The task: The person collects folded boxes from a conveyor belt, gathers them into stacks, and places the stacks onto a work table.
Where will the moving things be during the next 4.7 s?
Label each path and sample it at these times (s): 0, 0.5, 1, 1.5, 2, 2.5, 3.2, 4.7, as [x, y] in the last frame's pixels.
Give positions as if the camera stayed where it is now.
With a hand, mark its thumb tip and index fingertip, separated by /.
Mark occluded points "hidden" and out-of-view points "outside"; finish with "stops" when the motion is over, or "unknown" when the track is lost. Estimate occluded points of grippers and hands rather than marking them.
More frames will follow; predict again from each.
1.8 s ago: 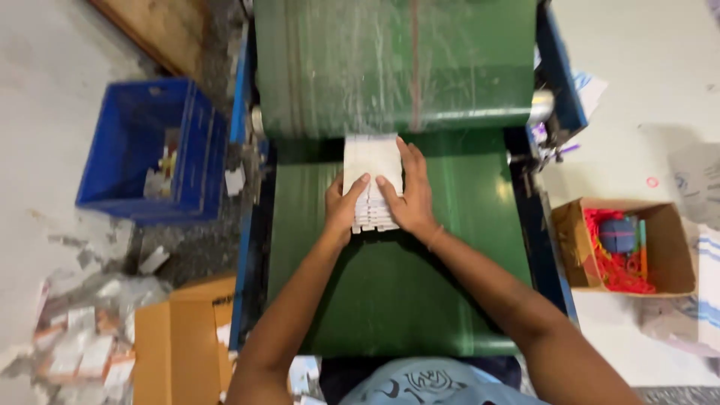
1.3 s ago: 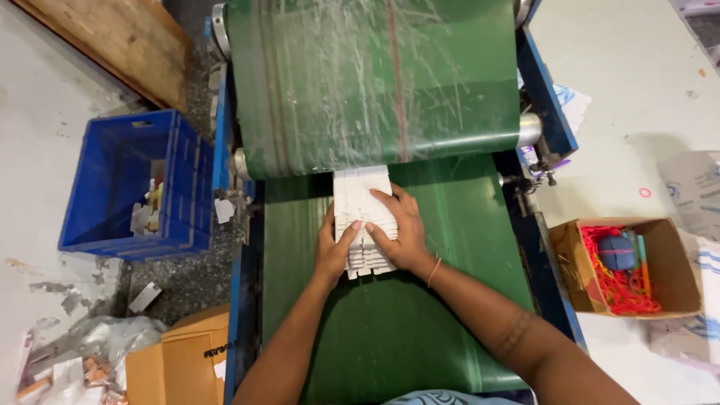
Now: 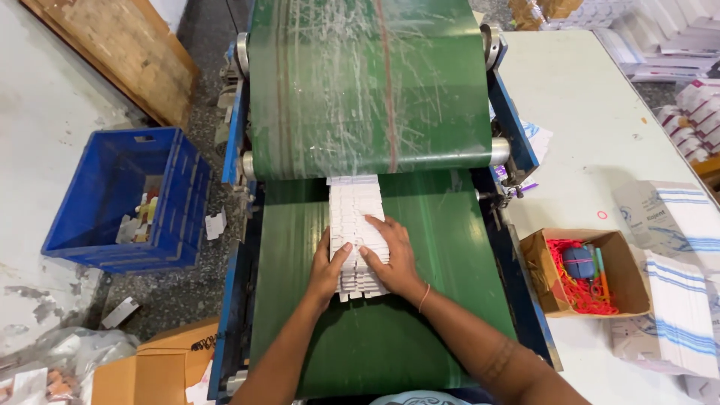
stack of white and blue folded boxes: [358, 240] [357, 241] [356, 244] [356, 237] [357, 242] [394, 299] [441, 207] [446, 218]
left hand: [348, 246]/[336, 226] [347, 252]/[333, 234] [355, 265]/[334, 238] [357, 271]/[333, 240] [351, 267]/[319, 241] [361, 365]/[365, 294] [431, 270]/[417, 199] [409, 249]/[402, 223]
right hand: [362, 250]/[368, 218] [362, 257]/[368, 223] [362, 263]/[369, 230] [362, 268]/[371, 236] [371, 227]/[386, 180] [402, 338]/[422, 276] [452, 271]/[452, 208] [441, 231]/[471, 185]

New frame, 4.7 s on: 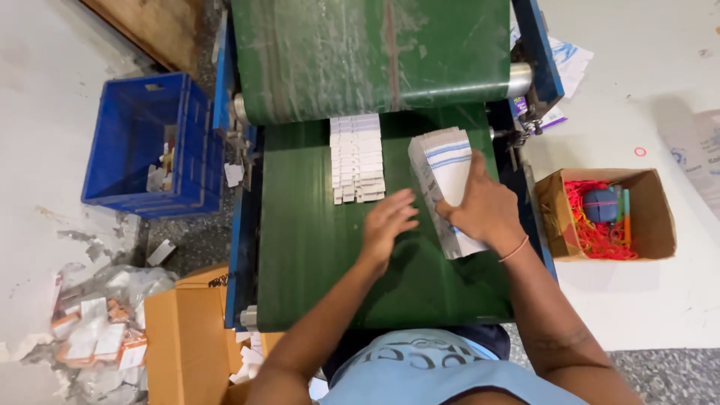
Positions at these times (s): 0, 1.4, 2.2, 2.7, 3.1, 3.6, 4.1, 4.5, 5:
stack of white and blue folded boxes: [448, 189] [452, 177] [445, 206] [466, 158] [466, 166] [465, 162] [458, 193] [458, 250] [669, 309]
left hand: [408, 222]/[404, 192] [334, 158]/[330, 146] [454, 297]/[430, 214] [461, 237]/[452, 155] [461, 233]/[449, 152] [467, 250]/[434, 163] [454, 228]/[418, 174] [444, 261]/[440, 241] [572, 227]/[574, 223]
right hand: [441, 205]/[480, 151] [442, 184]/[487, 134] [458, 287]/[462, 208] [465, 234]/[473, 172] [468, 230]/[472, 170] [455, 191]/[505, 121] [475, 208]/[493, 145] [482, 284]/[491, 226] [663, 343]/[643, 292]

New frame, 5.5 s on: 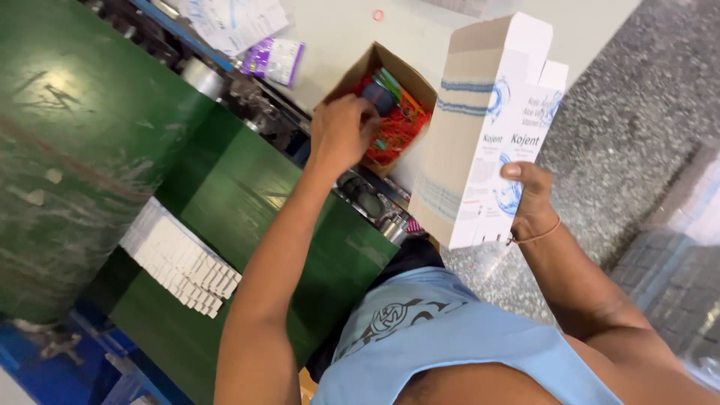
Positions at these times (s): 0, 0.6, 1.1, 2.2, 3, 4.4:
stack of white and blue folded boxes: [489, 135] [350, 237] [314, 263] [270, 159] [498, 46] [448, 97]
stack of white and blue folded boxes: [180, 256] [180, 256] [180, 256] [180, 256] [180, 256] [210, 300]
left hand: [377, 121]/[371, 121] [319, 236]/[319, 221] [239, 308]/[235, 254] [290, 278]/[284, 283] [385, 261]/[380, 255] [236, 346]/[220, 333]
right hand: [508, 172]/[474, 132] [384, 243]/[341, 236] [352, 291]/[307, 224] [277, 175]/[258, 157] [489, 64]/[539, 16] [248, 338]/[241, 294]

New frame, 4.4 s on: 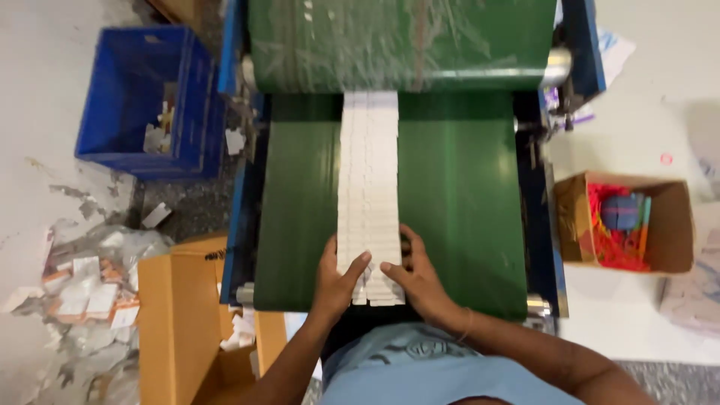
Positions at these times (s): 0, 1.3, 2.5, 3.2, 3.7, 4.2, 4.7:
stack of white and blue folded boxes: [370, 199] [360, 154] [364, 154] [365, 159] [364, 168] [361, 177] [358, 175]
left hand: [367, 251]/[352, 227] [353, 153]/[324, 126] [354, 155]/[341, 124] [353, 167]/[343, 137] [356, 186]/[339, 149] [358, 204]/[335, 161] [357, 210]/[334, 165]
right hand: [390, 257]/[402, 222] [361, 163]/[386, 128] [367, 170]/[386, 139] [369, 185]/[388, 152] [370, 197]/[384, 166] [369, 210]/[384, 177] [369, 220]/[385, 184]

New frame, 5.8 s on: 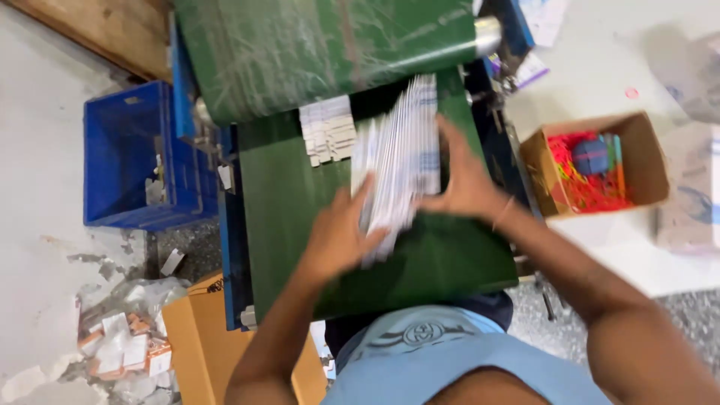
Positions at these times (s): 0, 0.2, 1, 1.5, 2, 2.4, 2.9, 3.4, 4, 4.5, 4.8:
stack of white and blue folded boxes: [398, 166] [405, 161] [418, 141] [412, 162] [417, 169] [405, 157] [410, 152] [416, 157] [421, 151] [426, 166] [421, 168]
left hand: [379, 248]/[364, 188] [408, 244]/[384, 166] [434, 231]/[391, 149] [315, 218]/[309, 214] [313, 172]/[311, 174] [287, 255]/[260, 235] [414, 223]/[389, 154] [421, 226]/[403, 145] [417, 209]/[385, 157] [317, 182]/[323, 183] [296, 212]/[299, 207]
right hand: [412, 220]/[430, 142] [434, 221]/[437, 139] [410, 180]/[441, 104] [413, 189]/[434, 122] [421, 197]/[443, 132] [402, 181]/[432, 118] [425, 229]/[423, 160] [425, 219]/[419, 158] [411, 185]/[451, 110] [422, 187]/[454, 122] [421, 191]/[456, 125]

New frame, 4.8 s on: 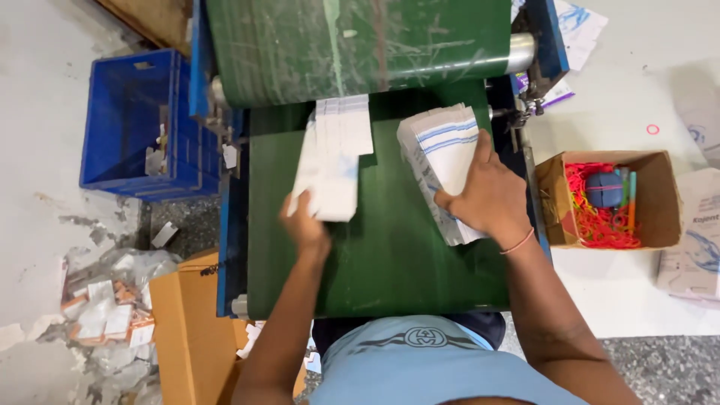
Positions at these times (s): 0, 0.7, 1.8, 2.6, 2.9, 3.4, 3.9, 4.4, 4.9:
stack of white and blue folded boxes: [443, 171] [425, 175] [424, 267] [663, 334] [654, 326] [624, 328] [500, 287] [509, 286] [563, 196]
left hand: [304, 193]/[308, 187] [424, 242]/[400, 165] [417, 274]/[415, 250] [555, 189]/[549, 191] [567, 196]/[564, 198] [571, 229]/[566, 228] [444, 223]/[454, 211] [464, 234]/[506, 198] [477, 241]/[447, 241]
right hand: [439, 195]/[490, 131] [434, 245]/[444, 164] [450, 288]/[446, 237] [673, 371]/[639, 319] [665, 363]/[627, 314] [638, 365]/[605, 309] [537, 314]/[496, 271] [509, 315]/[523, 243] [563, 220]/[546, 190]

